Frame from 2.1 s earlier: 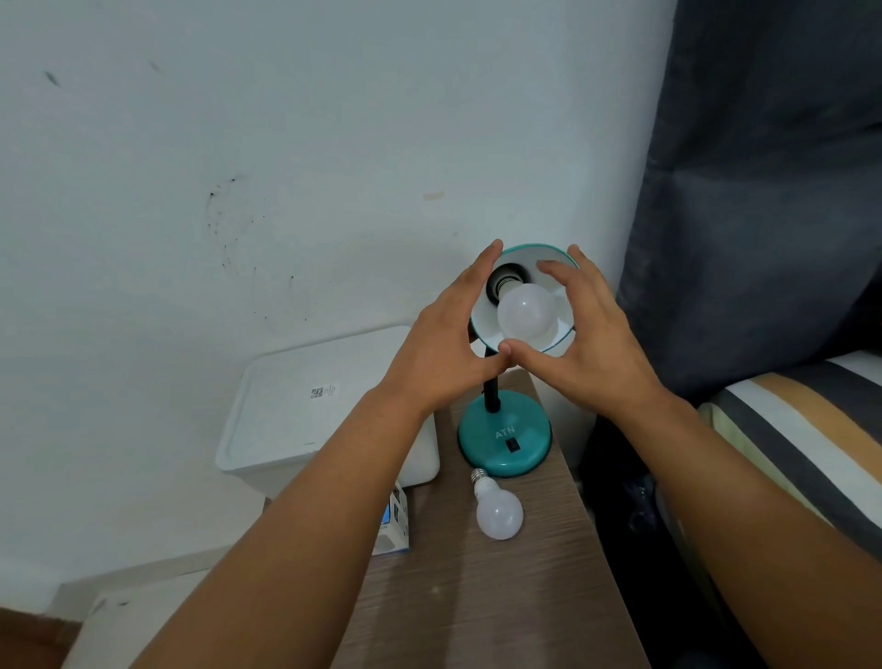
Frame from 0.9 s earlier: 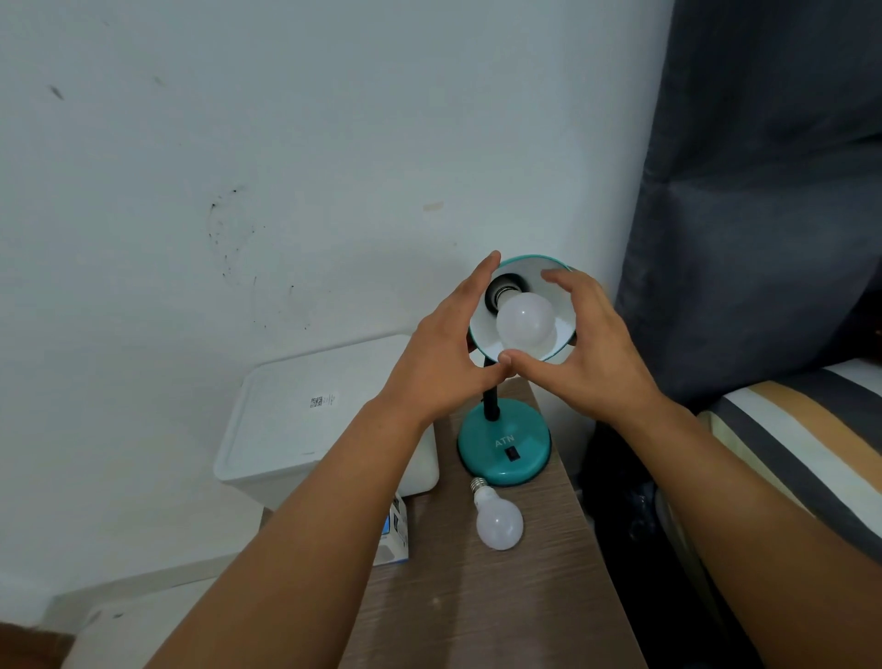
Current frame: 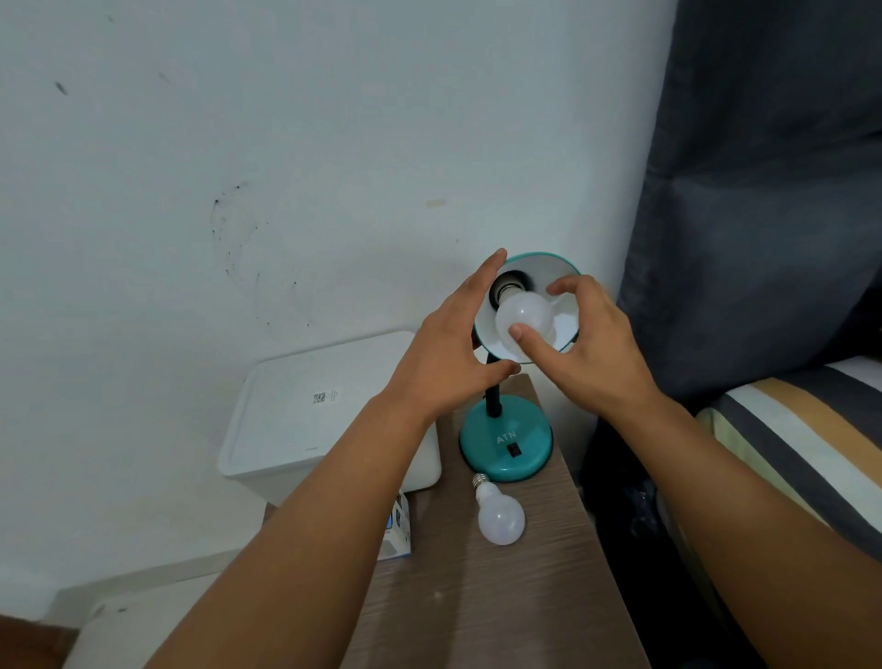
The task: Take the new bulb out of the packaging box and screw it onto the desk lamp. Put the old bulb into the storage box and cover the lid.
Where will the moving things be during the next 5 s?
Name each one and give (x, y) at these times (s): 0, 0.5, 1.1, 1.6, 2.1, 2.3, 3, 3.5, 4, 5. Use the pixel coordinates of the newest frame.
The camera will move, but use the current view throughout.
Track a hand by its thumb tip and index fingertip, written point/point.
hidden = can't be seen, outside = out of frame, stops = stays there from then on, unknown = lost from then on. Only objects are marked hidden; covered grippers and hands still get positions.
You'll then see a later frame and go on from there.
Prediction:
white storage box lid: (331, 397) (331, 397) (331, 397) (331, 397) (331, 397) (330, 400) (325, 399) (402, 598) outside outside
left hand: (523, 361)/(497, 251) (522, 360)/(494, 254) (502, 388)/(457, 269) (332, 504)/(286, 426) (263, 481)/(205, 437) (268, 469)/(232, 425) (249, 490)/(207, 427) outside outside outside
right hand: (516, 328)/(549, 282) (508, 346)/(535, 291) (533, 360)/(572, 295) (430, 512)/(440, 442) (372, 466)/(424, 377) (368, 454)/(393, 381) (373, 474)/(421, 362) outside/(508, 563) outside/(557, 641) outside/(549, 629)

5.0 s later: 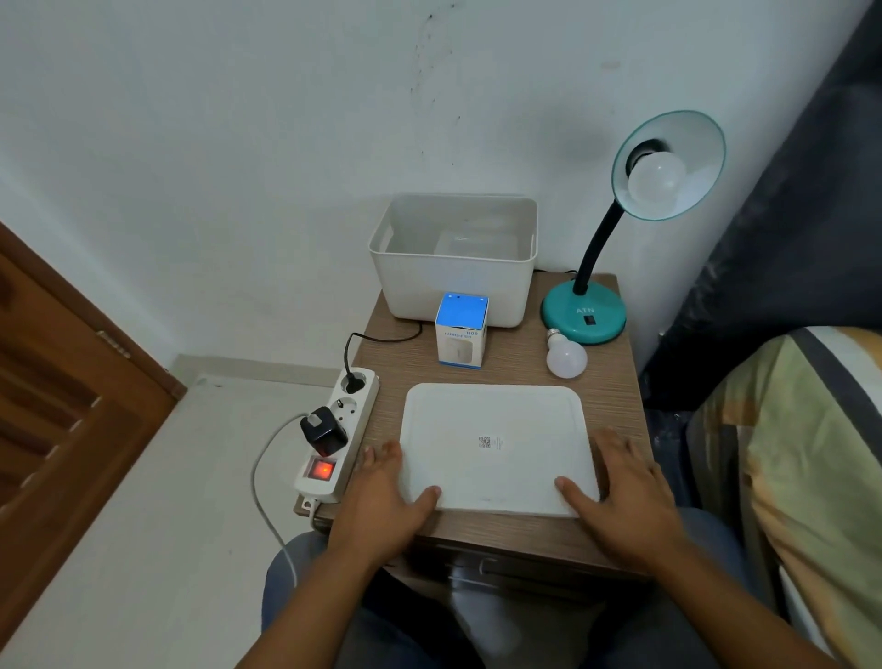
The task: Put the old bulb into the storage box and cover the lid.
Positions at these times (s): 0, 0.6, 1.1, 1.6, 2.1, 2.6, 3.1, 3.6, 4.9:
white light bulb: (565, 355) (564, 351) (572, 326) (522, 223) (496, 235) (494, 239) (494, 239) (494, 239) hidden
white storage box lid: (495, 446) (494, 446) (494, 446) (494, 446) (494, 446) (494, 446) (494, 446) (493, 446) (467, 250)
left hand: (435, 480)/(392, 431) (412, 270)/(352, 243) (410, 255)/(384, 247) (410, 253)/(375, 237) (410, 253)/(368, 237) (404, 268)/(352, 229) (442, 462)/(400, 395) (432, 499)/(392, 435) (405, 304)/(366, 246)
right hand: (561, 473)/(590, 426) (547, 364)/(575, 333) (556, 344)/(582, 313) (508, 241)/(528, 212) (483, 245)/(496, 222) (503, 223)/(519, 184) (547, 431)/(574, 371) (557, 514)/(579, 440) (531, 306)/(568, 238)

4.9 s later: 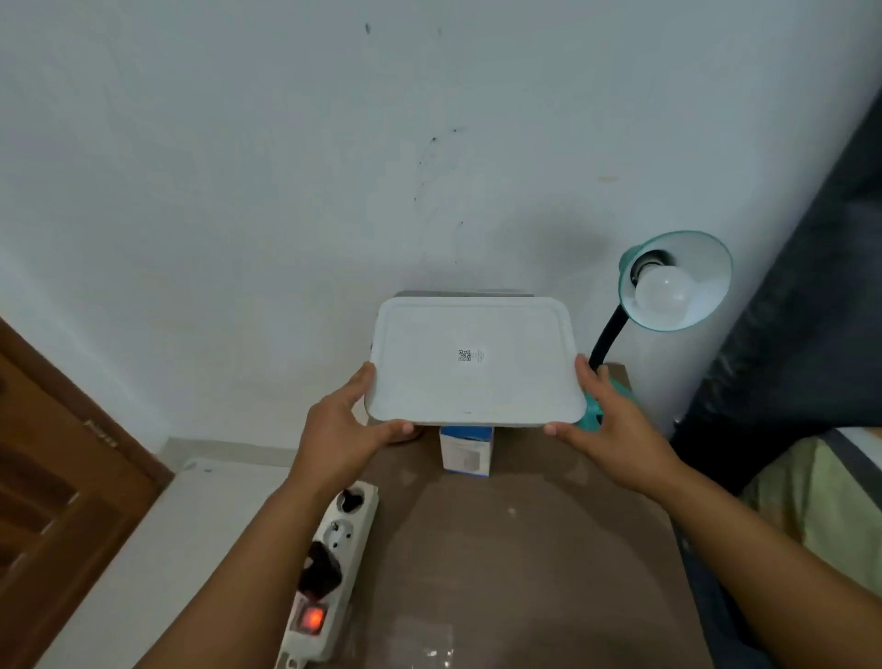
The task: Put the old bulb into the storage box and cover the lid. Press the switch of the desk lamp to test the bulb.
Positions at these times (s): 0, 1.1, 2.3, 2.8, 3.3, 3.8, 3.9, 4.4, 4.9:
white storage box lid: (474, 359) (462, 327) stops
left hand: (411, 425)/(369, 359) (402, 370)/(373, 331) (577, 498)/(556, 437) (601, 479)/(579, 408) (601, 486)/(576, 413) (601, 485)/(574, 415) (602, 485)/(575, 413) (603, 482)/(577, 412) (602, 482)/(572, 418)
right hand: (546, 425)/(580, 349) (509, 367)/(544, 324) (620, 493)/(634, 452) (603, 452)/(615, 411) (597, 458)/(603, 415) stops

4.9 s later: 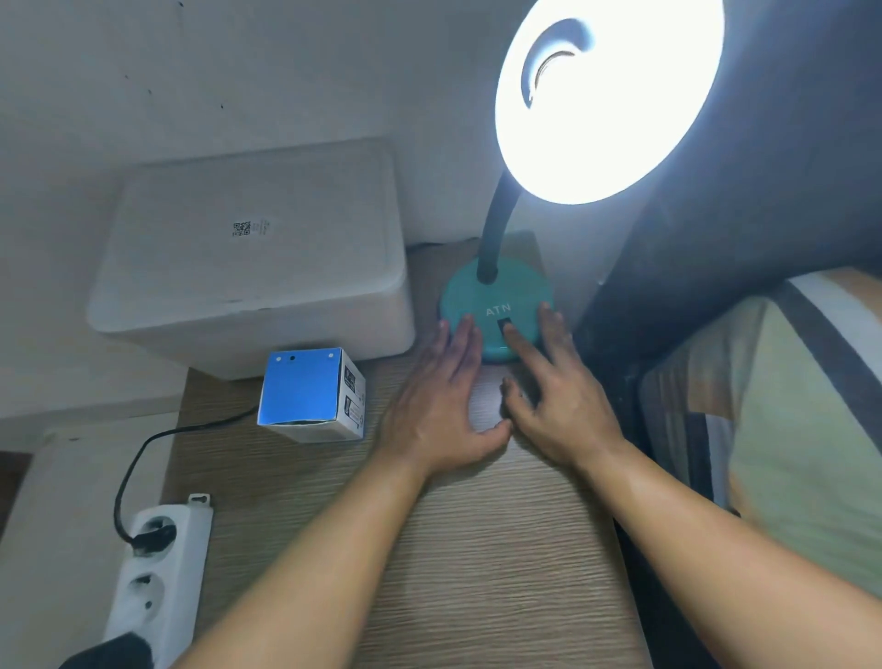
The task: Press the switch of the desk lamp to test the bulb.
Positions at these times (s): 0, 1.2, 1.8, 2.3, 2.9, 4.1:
right hand: (510, 381)/(511, 322) (508, 378)/(509, 318) (506, 378)/(507, 319) (503, 379)/(507, 315) (503, 378)/(507, 316) (506, 402)/(509, 320)

